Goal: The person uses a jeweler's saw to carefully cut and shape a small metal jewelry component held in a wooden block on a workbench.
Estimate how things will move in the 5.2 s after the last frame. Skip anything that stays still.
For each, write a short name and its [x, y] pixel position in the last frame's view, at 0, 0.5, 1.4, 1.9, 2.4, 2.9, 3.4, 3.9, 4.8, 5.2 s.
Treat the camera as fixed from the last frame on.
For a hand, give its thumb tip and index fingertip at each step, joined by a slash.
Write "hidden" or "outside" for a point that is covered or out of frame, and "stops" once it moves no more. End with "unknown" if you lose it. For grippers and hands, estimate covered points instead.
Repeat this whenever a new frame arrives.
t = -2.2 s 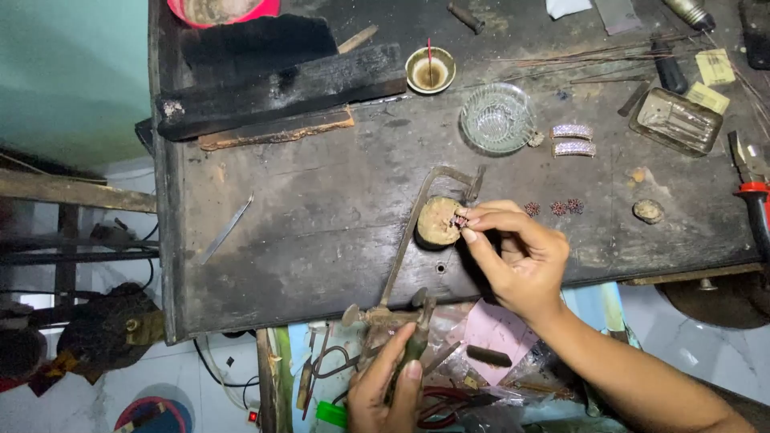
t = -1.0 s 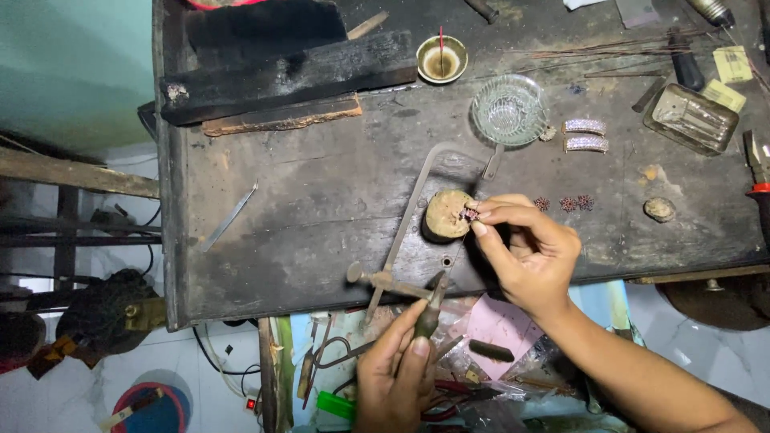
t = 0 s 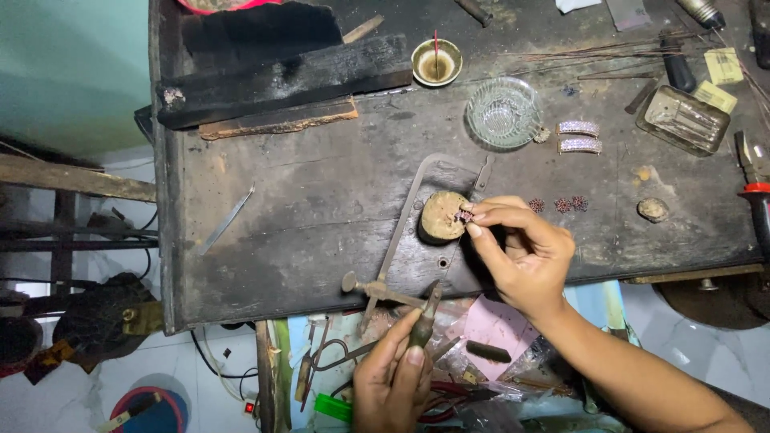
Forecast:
jeweler's saw with green handle: [393, 247] [392, 249] [389, 257] [324, 263] [336, 248] [343, 245] [345, 244] [346, 244] [343, 246] [393, 256]
small jeweled metal ring piece: [466, 216] [464, 217] [463, 215] [466, 217] [533, 251] [557, 290] [555, 298] [554, 296] [534, 267] [468, 218]
left hand: [419, 350]/[417, 305] [418, 353]/[416, 308] [415, 356]/[413, 317] [371, 355]/[375, 317] [372, 338]/[363, 298] [377, 329]/[371, 292] [379, 329]/[372, 291] [380, 329]/[373, 292] [379, 332]/[371, 294] [431, 361]/[422, 313]
right hand: [472, 225]/[478, 225] [471, 224]/[477, 225] [471, 224]/[476, 225] [474, 225]/[481, 226] [539, 269]/[570, 266] [548, 306]/[600, 298] [535, 311]/[604, 296] [537, 309]/[605, 302] [529, 280]/[564, 271] [482, 222]/[481, 220]

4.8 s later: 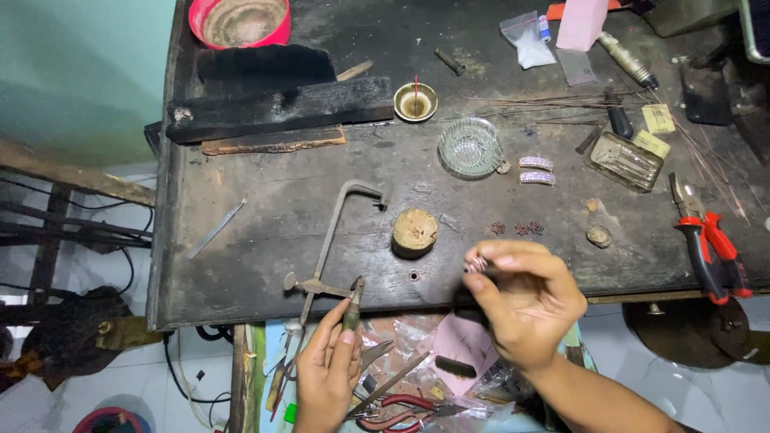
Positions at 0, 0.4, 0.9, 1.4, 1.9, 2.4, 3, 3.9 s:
jeweler's saw with green handle: [324, 254] [366, 261] [372, 242] [371, 244] [386, 251] [375, 255] [367, 265] [367, 268]
small jeweled metal ring piece: [476, 265] [430, 228] stops
left hand: [350, 334]/[346, 300] [393, 356]/[389, 314] [393, 335]/[397, 298] [390, 331]/[397, 293] [390, 334]/[392, 296] [389, 346]/[395, 308] [389, 353]/[393, 320] [390, 360]/[393, 324]
right hand: [473, 276]/[500, 268] [441, 231]/[441, 229] stops

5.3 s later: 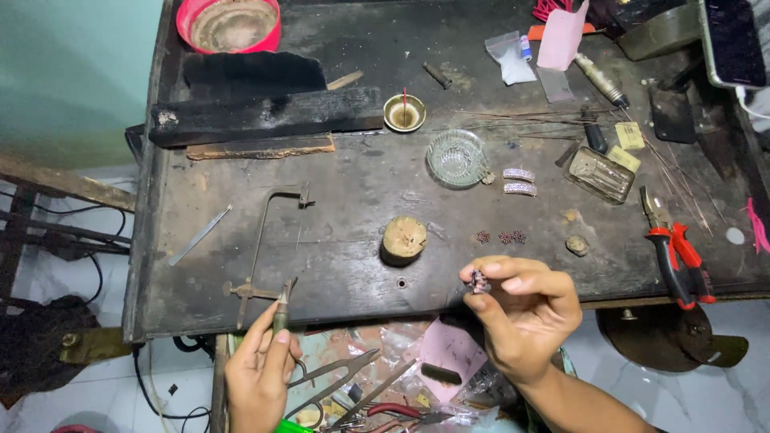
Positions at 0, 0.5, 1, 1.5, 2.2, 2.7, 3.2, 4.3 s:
jeweler's saw with green handle: [254, 257] [262, 260] [262, 261] [262, 259] [263, 263] [263, 262] [263, 262] [443, 287]
small jeweled metal ring piece: [478, 281] [496, 312] [496, 311] [489, 316] [484, 310] [475, 264] [439, 222] [411, 240]
left hand: [286, 335]/[276, 301] [265, 336]/[282, 300] [261, 333]/[282, 298] [262, 334]/[281, 298] [276, 351]/[263, 306] unknown
right hand: [474, 295]/[511, 292] [484, 325]/[541, 323] [480, 326]/[543, 330] [472, 318]/[533, 331] [466, 326]/[528, 327] [476, 276]/[502, 267] [447, 228]/[447, 213] [419, 247]/[421, 241]

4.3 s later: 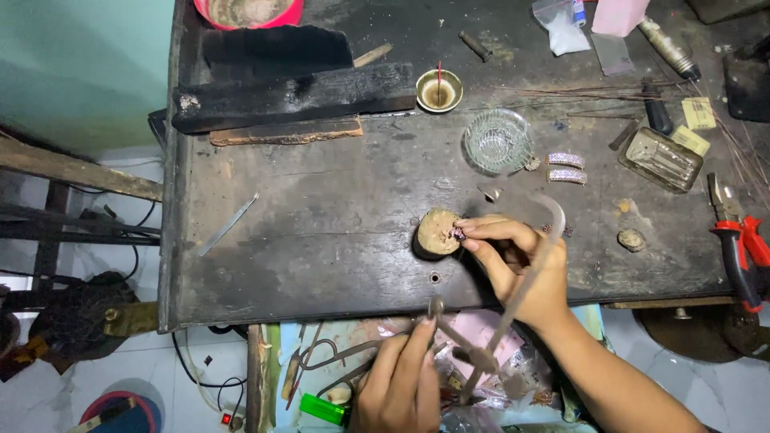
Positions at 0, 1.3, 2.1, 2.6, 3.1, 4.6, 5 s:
jeweler's saw with green handle: [515, 303] [510, 268] [506, 262] [501, 264] [499, 265] [510, 275] [509, 276]
left hand: [422, 348]/[431, 322] [430, 335]/[436, 298] [430, 325]/[438, 289] [429, 327]/[438, 290] [425, 330]/[431, 296] [427, 331]/[435, 300] [419, 331]/[434, 303]

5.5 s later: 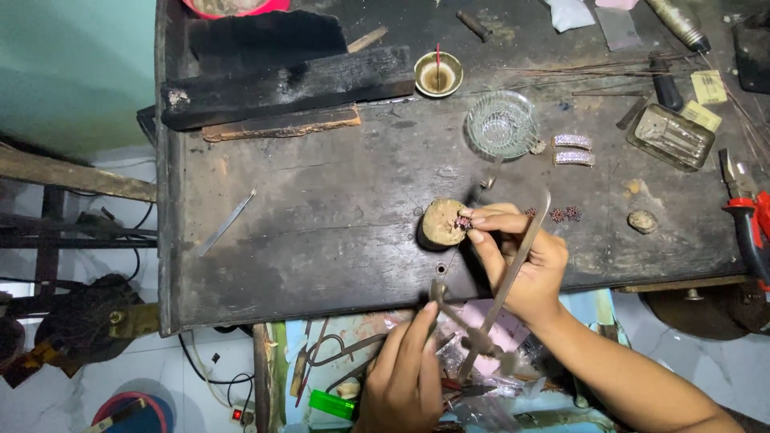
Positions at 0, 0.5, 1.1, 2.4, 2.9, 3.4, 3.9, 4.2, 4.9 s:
jeweler's saw with green handle: [505, 286] [490, 303] [472, 290] [399, 243] [390, 258] [392, 251] [393, 249] [393, 251] [526, 268]
left hand: [428, 340]/[433, 305] [414, 355]/[423, 324] [417, 341]/[423, 305] [419, 335]/[421, 298] [412, 349]/[415, 313] [410, 343]/[410, 309] [411, 342]/[414, 307] [411, 345]/[414, 308] [425, 327]/[434, 298]

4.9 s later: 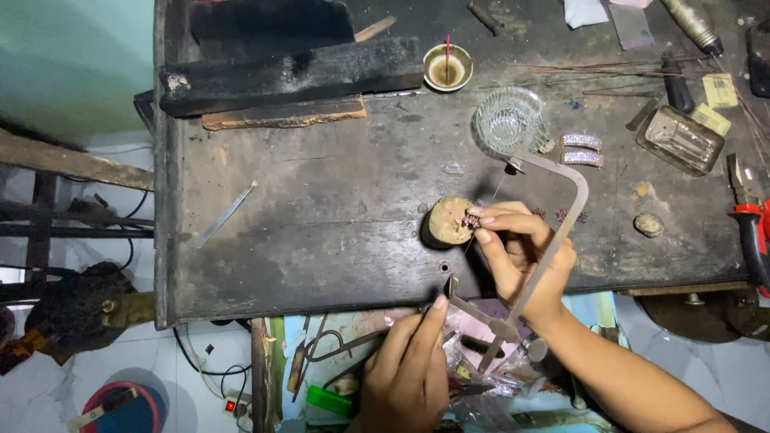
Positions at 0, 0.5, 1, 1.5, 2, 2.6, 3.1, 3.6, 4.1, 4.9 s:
jeweler's saw with green handle: [538, 272] [533, 267] [529, 272] [515, 299] [489, 304] [395, 261] [394, 256] [393, 258] [393, 258] [302, 252]
small jeweled metal ring piece: [470, 221] [470, 222] [470, 224] [470, 222] [471, 223] [470, 223] [471, 222] [470, 223] [469, 223] [513, 221]
left hand: [432, 329]/[441, 300] [437, 325]/[442, 295] [432, 330]/[441, 300] [424, 348]/[427, 325] [422, 350]/[430, 318] [413, 348]/[413, 312] [414, 348]/[419, 313] [413, 350]/[416, 313] [411, 349]/[418, 314] [308, 331]/[302, 299]
right hand: [481, 231]/[485, 228] [479, 231]/[485, 228] [480, 231]/[486, 228] [483, 231]/[489, 229] [479, 234]/[487, 226] [480, 231]/[486, 230] [482, 232]/[485, 229] [480, 231]/[486, 230] [479, 232]/[485, 229] [523, 233]/[536, 229]

